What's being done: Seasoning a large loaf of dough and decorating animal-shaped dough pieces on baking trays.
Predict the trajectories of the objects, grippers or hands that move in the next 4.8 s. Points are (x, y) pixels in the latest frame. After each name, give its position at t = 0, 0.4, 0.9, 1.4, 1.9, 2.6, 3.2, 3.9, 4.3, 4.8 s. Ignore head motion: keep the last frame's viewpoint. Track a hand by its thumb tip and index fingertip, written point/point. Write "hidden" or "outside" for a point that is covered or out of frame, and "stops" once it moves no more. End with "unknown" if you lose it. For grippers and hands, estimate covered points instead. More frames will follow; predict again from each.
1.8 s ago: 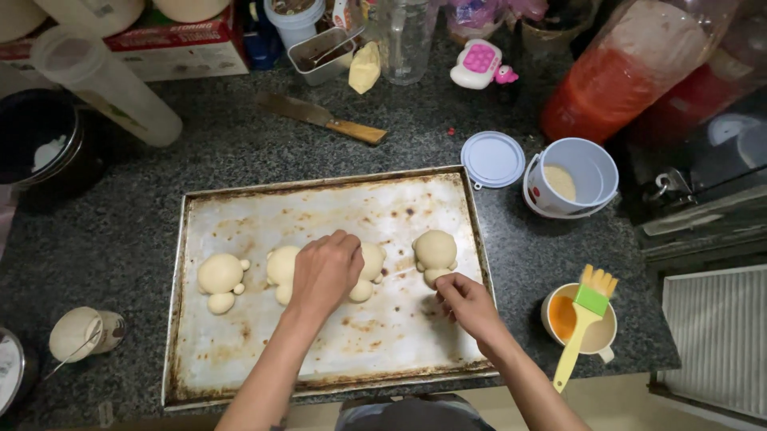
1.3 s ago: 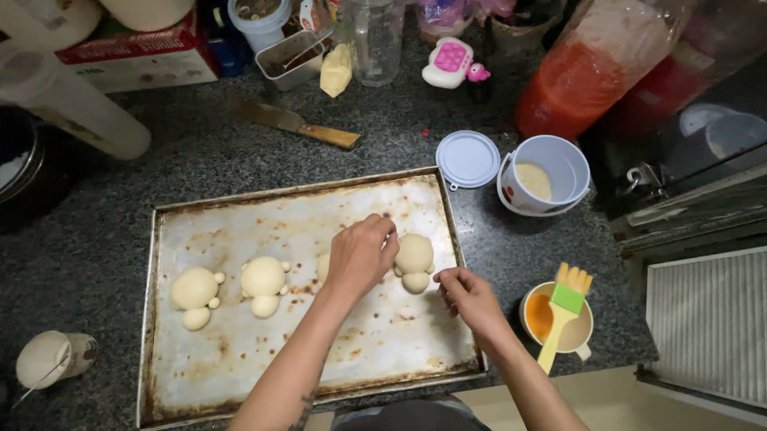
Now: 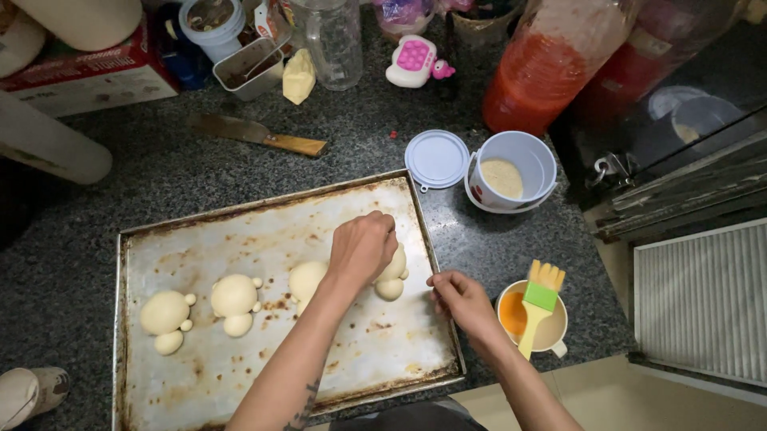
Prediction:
left hand: (390, 234)/(385, 238) (393, 241)/(389, 244) (368, 272)/(364, 274) (373, 275)/(369, 280) (392, 276)/(385, 283) (402, 270)/(396, 277) (385, 258)/(381, 262) (382, 253)/(380, 255) (334, 293)/(334, 292) (67, 421)/(72, 417)
right hand: (439, 279)/(429, 285) (443, 282)/(434, 286) (431, 284)/(422, 290) (430, 290)/(421, 297) (437, 289)/(428, 295) (443, 286)/(434, 290) (444, 286)/(434, 291) (445, 285)/(434, 289) (380, 284)/(369, 279) (216, 335)/(220, 347)

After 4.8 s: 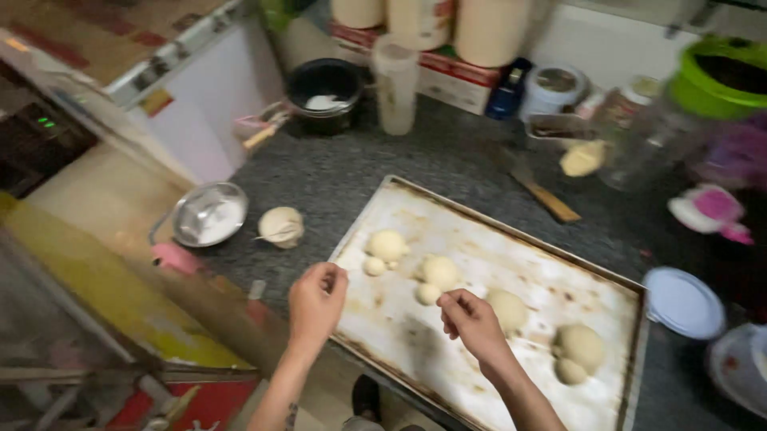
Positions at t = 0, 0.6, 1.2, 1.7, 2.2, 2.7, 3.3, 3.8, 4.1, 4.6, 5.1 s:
paper cup with a thin stick: (282, 226) (282, 226) (282, 226) (282, 226) (290, 230) (285, 48) outside outside stops
razor blade: (256, 290) (255, 293) (254, 295) (268, 234) hidden hidden hidden hidden hidden hidden hidden
round light blue lid: (683, 303) (683, 303) (683, 303) (683, 303) (683, 303) (683, 303) (683, 303) (683, 303) (683, 303) (683, 303) (704, 314)
left hand: (342, 278)/(341, 278) (240, 248)/(242, 250) (253, 303)/(257, 313) (270, 240)/(272, 248) (285, 252)/(282, 256) (259, 64)/(263, 61) outside outside (501, 148)/(508, 140) (650, 282)/(658, 273) (706, 315)/(692, 280)
right hand: (445, 300)/(438, 310) (370, 276)/(364, 286) (350, 279)/(344, 290) (362, 284)/(357, 294) (374, 274)/(368, 282) (432, 243)/(423, 248) (508, 296)/(499, 297) (499, 298)/(486, 299) (541, 306)/(527, 304) (748, 402)/(723, 392) outside

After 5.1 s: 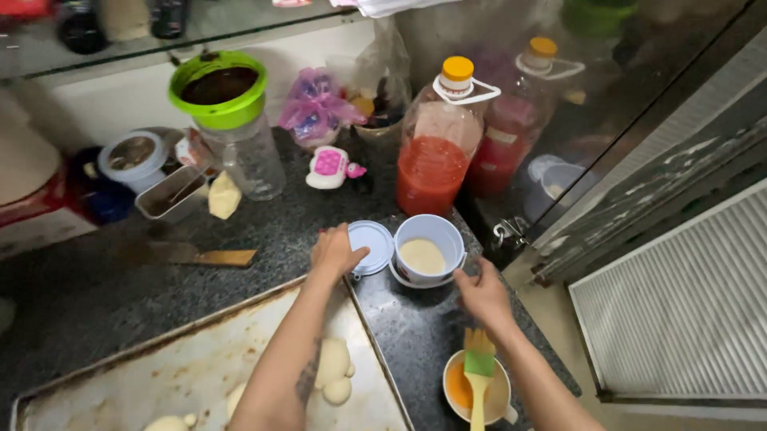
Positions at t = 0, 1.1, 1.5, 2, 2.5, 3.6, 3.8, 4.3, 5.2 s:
round light blue lid: (368, 247) (410, 239) (411, 248) (231, 235) (46, 100) (66, 105) stops
small light blue bucket of sesame seeds: (427, 251) (412, 258) (408, 263) (246, 250) (61, 121) (93, 125) stops
piping bag of dark chocolate: (358, 168) (358, 168) (358, 168) hidden hidden hidden (336, 134) (353, 144) (306, 221)
left hand: (364, 252)/(344, 232) (414, 275)/(420, 262) (389, 254)/(377, 253) (193, 260)/(192, 260) (30, 127)/(34, 129) (349, 174)/(342, 156) (353, 152)/(336, 131) (364, 167)/(357, 169) (305, 223)/(314, 230)
right hand: (450, 276)/(472, 265) (439, 251)/(455, 247) (435, 260)/(440, 265) (350, 268)/(353, 266) (359, 297)/(372, 300) (350, 309)/(358, 297) (350, 307)/(359, 296) (344, 302)/(354, 291) (357, 288)/(363, 291)

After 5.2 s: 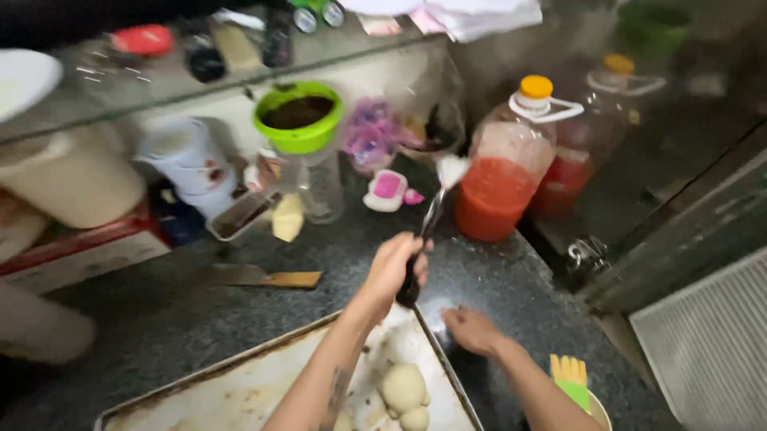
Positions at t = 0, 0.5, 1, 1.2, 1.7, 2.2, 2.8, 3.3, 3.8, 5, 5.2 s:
piping bag of dark chocolate: (421, 245) outside outside outside hidden hidden hidden hidden hidden outside outside
left hand: (415, 248)/(423, 254) outside outside outside outside unknown
right hand: (446, 314)/(446, 317) (447, 378)/(436, 403) outside outside outside outside outside outside outside outside outside

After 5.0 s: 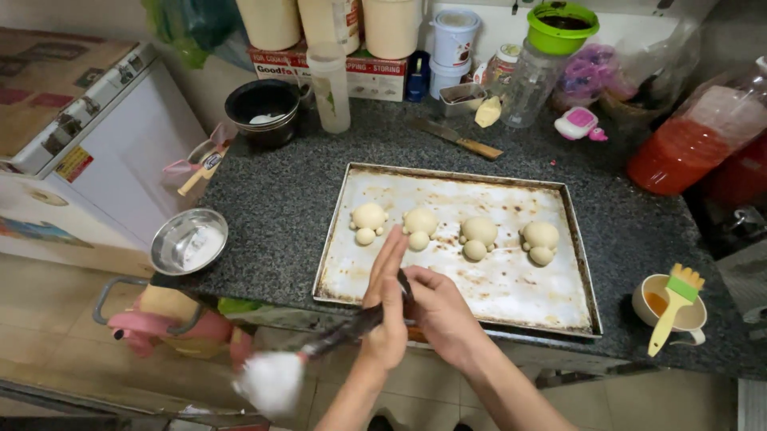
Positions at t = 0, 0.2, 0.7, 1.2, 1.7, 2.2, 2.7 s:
piping bag of dark chocolate: (357, 326) (335, 267) (296, 277) (290, 299) (326, 280) (313, 276) (277, 255)
left hand: (389, 279)/(411, 240) (378, 258)/(416, 259) (282, 241)/(312, 288) (333, 254)/(361, 292) (322, 238)/(354, 283) (314, 238)/(347, 278) (273, 226)/(302, 250)
right hand: (399, 284)/(392, 285) (391, 304)/(389, 308) (404, 287)/(397, 292) (407, 295)/(399, 294) (436, 287)/(435, 284) (410, 271)/(405, 291) (370, 269)/(356, 283)

